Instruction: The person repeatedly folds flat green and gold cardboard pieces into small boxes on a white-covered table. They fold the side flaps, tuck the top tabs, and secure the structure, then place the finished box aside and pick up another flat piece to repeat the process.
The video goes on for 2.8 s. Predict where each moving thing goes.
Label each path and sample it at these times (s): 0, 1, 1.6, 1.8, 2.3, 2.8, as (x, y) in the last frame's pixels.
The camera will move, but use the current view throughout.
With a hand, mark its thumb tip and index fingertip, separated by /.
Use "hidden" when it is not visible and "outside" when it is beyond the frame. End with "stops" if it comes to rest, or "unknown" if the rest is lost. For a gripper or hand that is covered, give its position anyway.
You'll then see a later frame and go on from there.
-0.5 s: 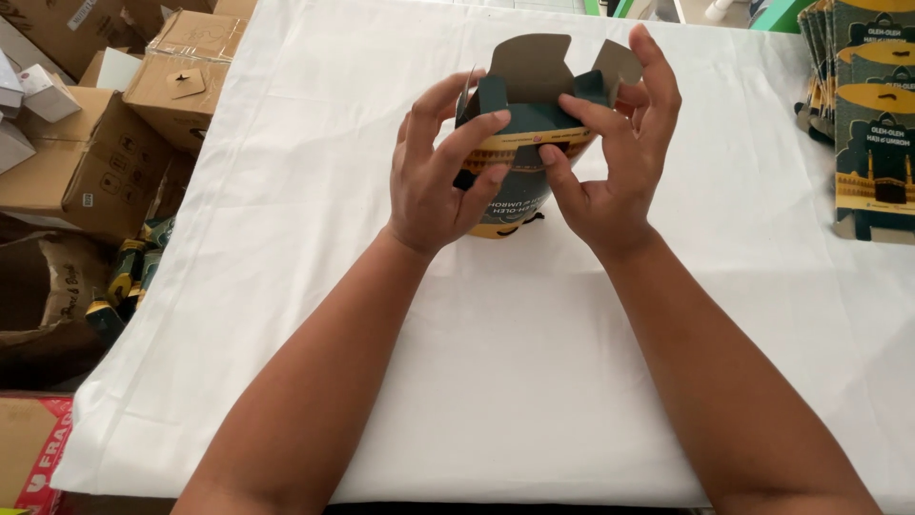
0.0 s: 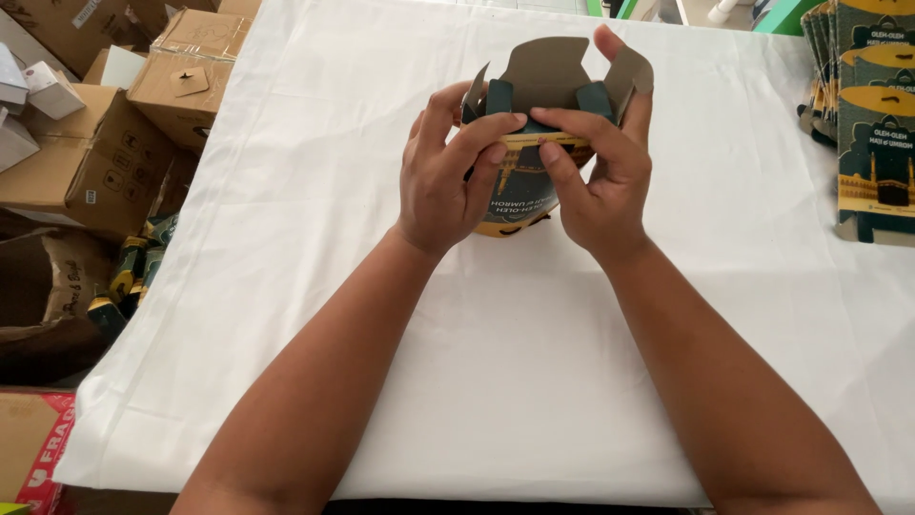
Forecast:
green and gold cardboard box: (535, 143) (525, 131) (538, 124) stops
left hand: (491, 138)/(514, 117) (487, 127)/(517, 98) (505, 164)/(520, 139) (509, 169)/(518, 124) (511, 167)/(517, 147) (512, 168)/(519, 148)
right hand: (551, 139)/(536, 114) (552, 165)/(605, 111) (537, 172)/(549, 127) (543, 167)/(541, 129) (545, 162)/(548, 144) (545, 188)/(571, 147)

